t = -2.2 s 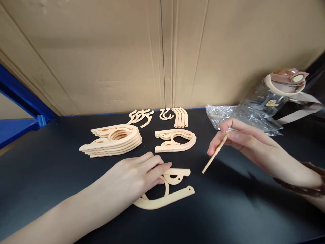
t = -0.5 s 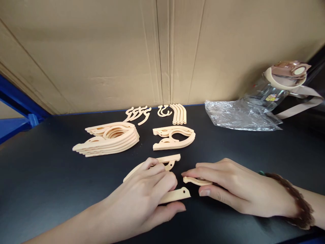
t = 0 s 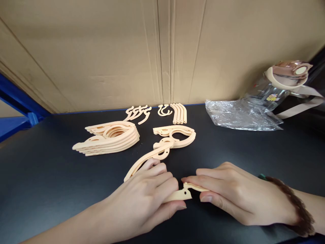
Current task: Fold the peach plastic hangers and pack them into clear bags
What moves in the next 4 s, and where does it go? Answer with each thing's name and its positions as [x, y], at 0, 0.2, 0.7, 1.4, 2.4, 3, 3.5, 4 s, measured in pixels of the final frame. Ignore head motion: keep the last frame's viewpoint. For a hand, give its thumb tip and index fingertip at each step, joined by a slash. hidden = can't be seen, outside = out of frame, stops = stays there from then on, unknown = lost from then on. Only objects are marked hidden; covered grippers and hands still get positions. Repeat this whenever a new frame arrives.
peach folding hanger: [152, 169] [153, 169] [153, 170] [151, 169] [152, 171] [152, 173] [154, 174] [164, 198]
peach hanger arm with clip: [200, 188] [200, 189] [199, 195] [199, 189] [200, 197] [199, 201] [201, 208] [204, 235]
left hand: [182, 202]/[170, 207] [183, 202]/[169, 209] [184, 205]/[168, 212] [181, 201]/[183, 187] [177, 203]/[184, 197] [179, 206]/[186, 201] [180, 208]/[182, 204] [160, 185]/[182, 175]
right hand: [201, 197]/[190, 195] [202, 199]/[190, 197] [200, 205]/[184, 188] [199, 194]/[192, 200] [201, 205]/[189, 191] [199, 206]/[190, 196] [199, 217]/[185, 188] [203, 227]/[198, 222]

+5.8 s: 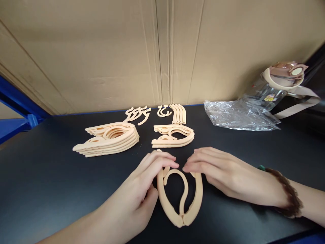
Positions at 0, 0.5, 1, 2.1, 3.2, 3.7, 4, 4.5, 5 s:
peach folding hanger: [180, 191] [190, 192] [184, 190] [176, 129] [173, 132] stops
peach hanger arm with clip: [198, 195] [202, 186] [191, 174] hidden hidden hidden hidden hidden hidden
left hand: [156, 181]/[181, 170] [164, 189]/[189, 177] [176, 207]/[182, 160] [174, 140]/[176, 112] [161, 146]/[168, 115] [161, 148]/[166, 118] [161, 147]/[167, 115] [160, 149]/[167, 114] [139, 112]/[131, 115]
right hand: [200, 173]/[184, 174] [198, 168]/[191, 166] [197, 216]/[182, 183] [200, 126]/[196, 121] [189, 140]/[186, 130] [188, 142]/[184, 130] [188, 142]/[184, 130] [188, 142]/[183, 130] [196, 141]/[188, 127]

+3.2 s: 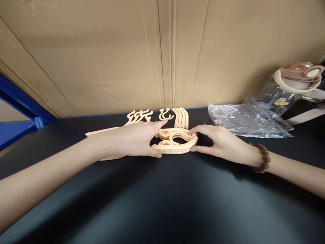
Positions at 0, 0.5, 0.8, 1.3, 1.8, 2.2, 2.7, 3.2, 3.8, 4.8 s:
pair of peach hanger clips: [146, 116] [146, 116] [146, 116] [146, 116] [146, 116] [146, 116] [144, 115] [146, 110] [168, 170] [181, 197]
left hand: [161, 153]/[169, 120] [161, 155]/[168, 123] [161, 155]/[169, 120] [160, 157]/[168, 119] [140, 116]/[133, 119] [153, 121]/[139, 122] [148, 121]/[138, 123] [152, 114]/[145, 121] [160, 171]/[161, 188] [191, 205]/[158, 219]
right hand: [191, 147]/[188, 137] [190, 150]/[187, 136] [190, 149]/[186, 136] [190, 149]/[186, 136] [199, 148]/[191, 133] [200, 149]/[192, 137] [200, 149]/[192, 137] [201, 150]/[192, 137] [206, 166]/[199, 144] [224, 202]/[202, 199]

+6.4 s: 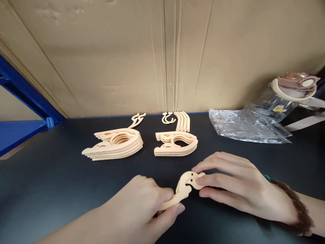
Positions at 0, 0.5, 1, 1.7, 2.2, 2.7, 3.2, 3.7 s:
pair of peach hanger clips: [180, 192] [180, 186] [180, 179] [180, 176] [181, 177] [181, 176] [181, 177] [178, 178]
left hand: [179, 204]/[158, 218] [180, 197]/[166, 206] [177, 186]/[173, 198] [174, 184]/[173, 194] [175, 184]/[175, 194] [170, 181]/[175, 187] [166, 169]/[170, 171] [167, 123]/[167, 123]
right hand: [202, 190]/[198, 185] [204, 179]/[193, 177] [207, 176]/[193, 171] [201, 173]/[192, 171] [200, 173]/[196, 174] [198, 172]/[194, 172] [198, 174]/[195, 173] [204, 163]/[198, 162]

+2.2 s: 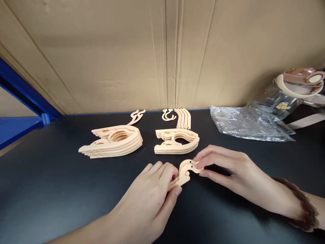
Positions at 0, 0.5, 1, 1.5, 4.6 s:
peach hanger hook: [170, 116] [170, 116] [170, 116] [169, 114] [137, 176]
long peach hanger arm: [188, 118] [188, 118] [188, 118] [188, 118] [223, 125]
long peach hanger arm: [185, 118] [185, 118] [185, 118] [185, 118] [224, 121]
left hand: [176, 183]/[176, 193] [171, 180]/[175, 185] [166, 168]/[171, 169] [167, 120]/[167, 120] [130, 181]/[145, 185]
right hand: [202, 171]/[198, 173] [200, 171]/[195, 170] [200, 172]/[197, 171] [206, 161]/[200, 160] [227, 127]/[232, 121]

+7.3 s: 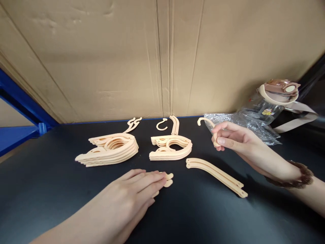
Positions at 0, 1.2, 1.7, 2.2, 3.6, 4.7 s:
pair of peach hanger clips: [160, 182] [140, 189] hidden hidden hidden hidden
peach hanger hook: [210, 127] [210, 130] [206, 136] [204, 137] [185, 153] [190, 160]
long peach hanger arm: [217, 176] [217, 176] [219, 177] [220, 186] [139, 222] [140, 182]
left hand: [153, 193]/[173, 183] [161, 155]/[167, 125] [193, 170]/[190, 163] [176, 169]/[190, 178] [174, 165]/[176, 179] [161, 185]/[163, 193]
right hand: [215, 139]/[216, 138] [212, 146]/[208, 142] [207, 150]/[202, 145] [204, 155]/[199, 149] [183, 164]/[180, 162] [185, 172]/[195, 174]

